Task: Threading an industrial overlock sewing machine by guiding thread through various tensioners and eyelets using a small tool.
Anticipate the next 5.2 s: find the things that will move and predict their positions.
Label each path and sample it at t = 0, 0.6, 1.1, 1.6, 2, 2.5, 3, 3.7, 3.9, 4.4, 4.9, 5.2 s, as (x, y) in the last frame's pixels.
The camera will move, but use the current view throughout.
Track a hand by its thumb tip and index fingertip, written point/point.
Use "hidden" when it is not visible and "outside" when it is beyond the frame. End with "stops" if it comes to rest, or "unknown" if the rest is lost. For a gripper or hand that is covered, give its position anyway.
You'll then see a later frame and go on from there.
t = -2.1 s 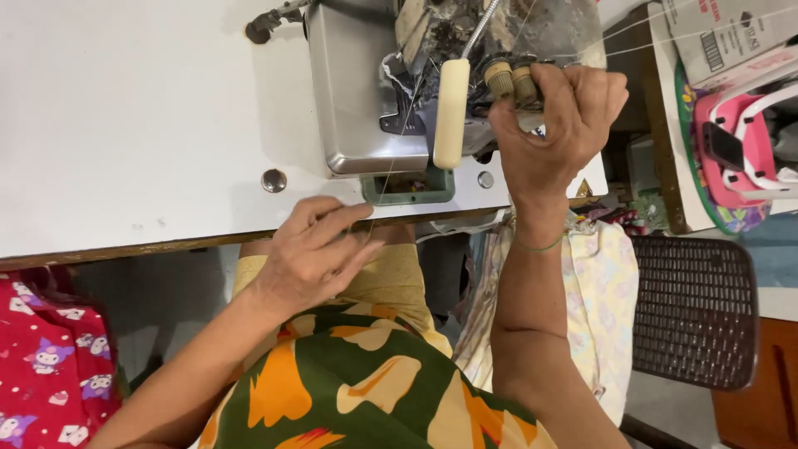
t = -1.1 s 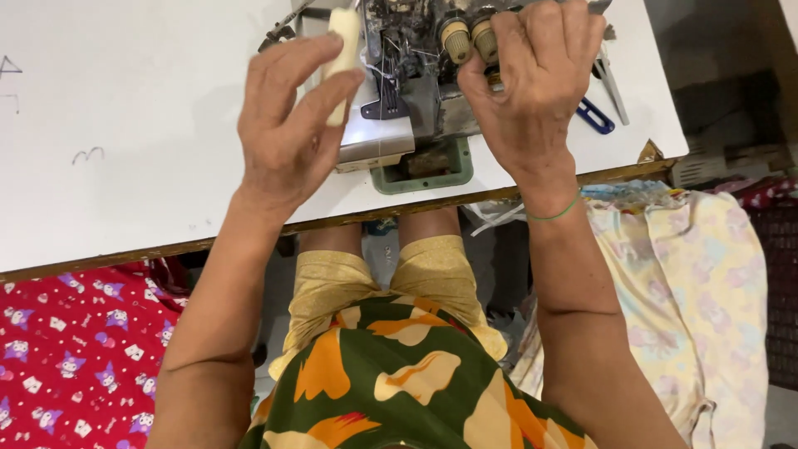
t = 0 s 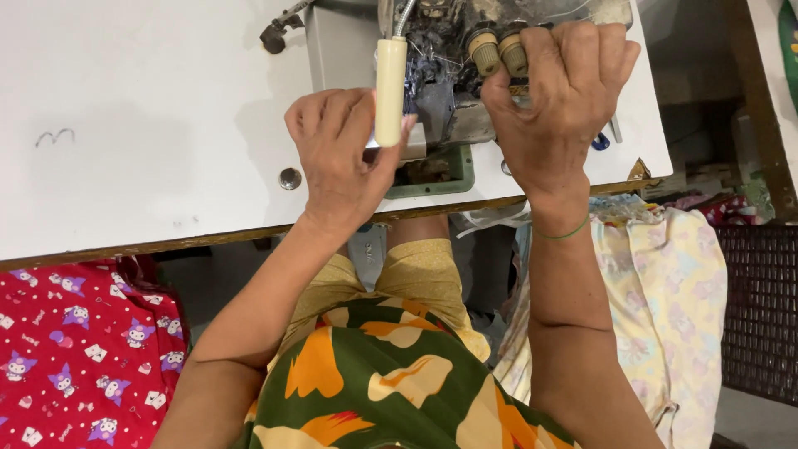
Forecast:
metal tweezers: (616, 128) (616, 128) (616, 128) (598, 86) (535, 139) (443, 110) (438, 93) (606, 62) (614, 61) (638, 57) (670, 51) (694, 47)
white sewing thread: (421, 60) (376, 118) (410, 99) (376, 121) (376, 106) (375, 108) (372, 109) (367, 110) (368, 109) (373, 108) stops
left hand: (413, 117)/(380, 102) (357, 113)/(371, 121) (428, 101)/(417, 78) (371, 104)/(370, 125) (374, 88)/(369, 113) (374, 93)/(367, 119) (372, 88)/(372, 116) (359, 96)/(363, 117) (364, 94)/(366, 113) (371, 93)/(372, 112) stops
right hand: (510, 63)/(526, 44) (577, 95)/(596, 90) (592, 117)/(600, 106) (611, 86)/(617, 93) (529, 159)/(539, 126) (444, 145)/(448, 130) (439, 136)/(439, 123) (626, 41)/(620, 59) (593, 47)/(605, 62) (588, 65)/(588, 42) (586, 67)/(589, 16) (664, 86)/(671, 58)

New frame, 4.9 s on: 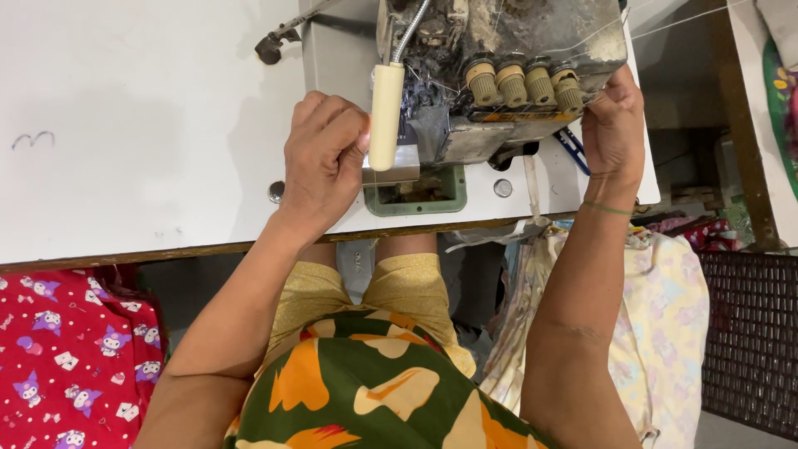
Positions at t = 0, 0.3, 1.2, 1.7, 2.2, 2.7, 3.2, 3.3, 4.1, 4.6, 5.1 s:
metal tweezers: (663, 99) (687, 99) hidden hidden (573, 194) (427, 162) (425, 149) (425, 147) (426, 141) (429, 137) (424, 132)
right hand: (581, 101)/(585, 52) (656, 131)/(664, 104) (587, 70)/(603, 98) (577, 74)/(573, 70) (570, 209)/(566, 182) (421, 175)/(396, 192) (419, 161)/(396, 181) (417, 160)/(394, 180) (420, 155)/(394, 176) (425, 154)/(399, 172) (424, 149)/(399, 159)

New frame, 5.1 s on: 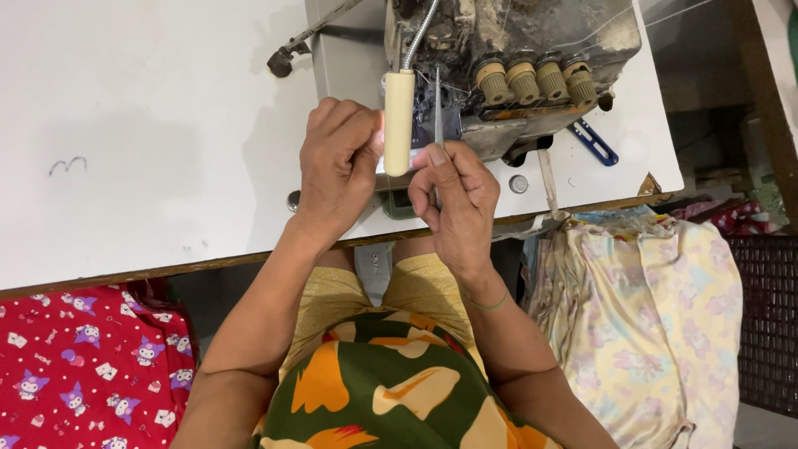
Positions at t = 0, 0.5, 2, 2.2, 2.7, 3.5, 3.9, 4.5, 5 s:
metal tweezers: (439, 132) (436, 131) (435, 128) (436, 136) (459, 157) (461, 141) (464, 148) stops
white sewing thread: (379, 141) (374, 141) (373, 151) (371, 155) (372, 161) (371, 160) (370, 161) (365, 162) (362, 163)
left hand: (375, 121)/(385, 146) (361, 120)/(375, 150) (350, 148)/(376, 154) (363, 127)/(376, 158) (364, 128)/(376, 156) (367, 127)/(376, 157) (365, 127)/(373, 157) stops
right hand: (440, 149)/(415, 160) (436, 148)/(411, 159) (435, 149)/(413, 164) (435, 154)/(410, 167) (459, 173)/(431, 185) (461, 158)/(436, 166) (465, 163)/(438, 175) stops

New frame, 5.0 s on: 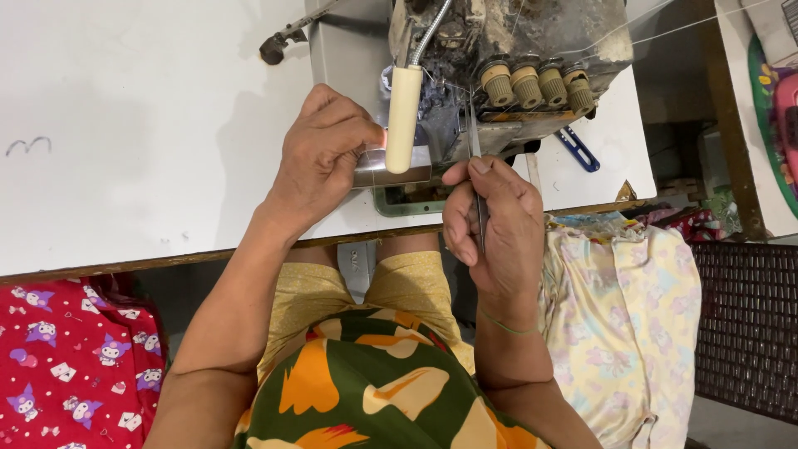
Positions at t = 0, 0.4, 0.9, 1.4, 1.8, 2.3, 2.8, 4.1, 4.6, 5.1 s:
metal tweezers: (475, 150) (475, 147) (466, 142) (463, 142) (460, 159) (564, 190) (555, 185) (702, 76) (628, 128) (530, 138)
white sewing thread: (372, 158) (371, 158) (372, 153) (372, 150) (364, 168) (368, 160) (364, 160) (362, 178) (368, 173) (365, 171)
left hand: (373, 124)/(381, 153) (372, 123)/(380, 151) (370, 120)/(380, 148) (339, 147)/(379, 139) (358, 132)/(377, 161) (374, 130)/(387, 147) (372, 135)/(381, 155) (337, 161)/(376, 165) (354, 147)/(383, 159) (355, 146)/(378, 160)
right hand: (478, 166)/(448, 173) (477, 161)/(450, 165) (465, 158)/(442, 164) (460, 161)/(439, 169) (463, 179)/(440, 181) (524, 189)/(534, 174) (524, 173)/(527, 161) (645, 76)/(617, 103) (582, 99)/(586, 109) (518, 98)/(549, 71)

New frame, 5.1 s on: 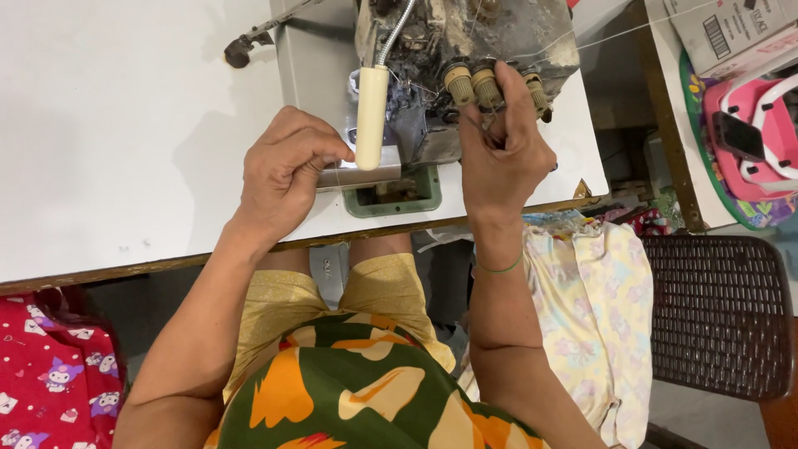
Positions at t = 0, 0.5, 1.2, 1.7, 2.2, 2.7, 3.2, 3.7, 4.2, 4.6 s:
metal tweezers: (491, 135) (482, 127) (481, 130) (480, 132) (498, 147) (429, 162) (421, 140) (422, 134) (431, 132) (434, 130)
white sewing thread: (337, 167) (334, 166) (331, 163) (329, 168) (317, 147) (332, 155) (328, 159) (325, 155) (311, 112) (351, 91)
left hand: (326, 143)/(349, 156) (323, 144)/(350, 155) (312, 136)/(344, 150) (310, 142)/(345, 162) (313, 128)/(332, 141) (322, 153)/(329, 157) (317, 155)/(329, 162) (315, 155)/(327, 162) (306, 100)/(317, 103) (344, 101)/(355, 88)
right hand: (479, 98)/(505, 71) (475, 97)/(499, 72) (466, 93)/(498, 72) (467, 95)/(498, 72) (470, 100)/(507, 79) (428, 182)/(419, 172) (423, 161)/(409, 157) (426, 151)/(409, 151) (432, 149)/(417, 152) (434, 150)/(420, 152)

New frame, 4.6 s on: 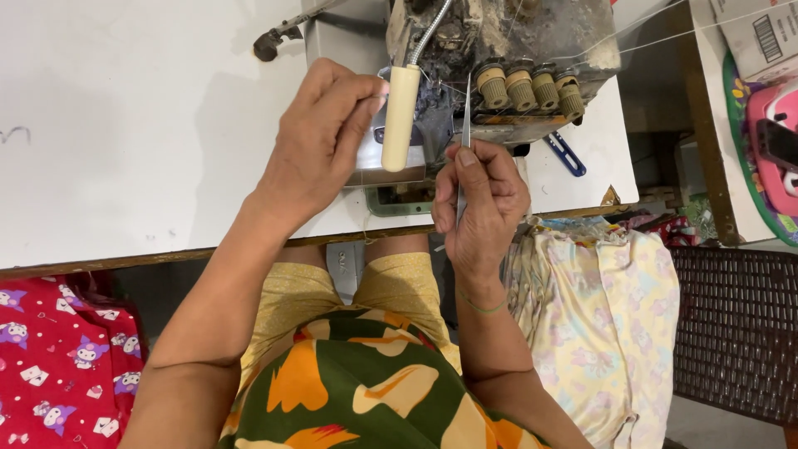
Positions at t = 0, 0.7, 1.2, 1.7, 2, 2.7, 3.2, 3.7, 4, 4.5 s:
metal tweezers: (466, 135) (460, 137) (459, 138) (465, 137) (459, 140) (456, 134) (450, 156) (427, 139) (427, 132) (430, 133)
white sewing thread: (383, 92) (353, 96) (334, 82) (383, 84) stops
left hand: (375, 102)/(386, 89) (344, 80)/(347, 101) (337, 70)/(335, 90) (377, 85)/(377, 88) (376, 94)/(386, 86) (379, 79)/(383, 97) (378, 84)/(379, 100) (384, 84)/(384, 97) stops
right hand: (465, 155)/(450, 156) (461, 156)/(447, 159) (460, 156)/(444, 158) (464, 156)/(450, 158) (456, 160)/(444, 164) (457, 153)/(443, 155) (448, 182)/(439, 180) (427, 158)/(414, 162) (428, 152)/(416, 157) (430, 151)/(416, 157)

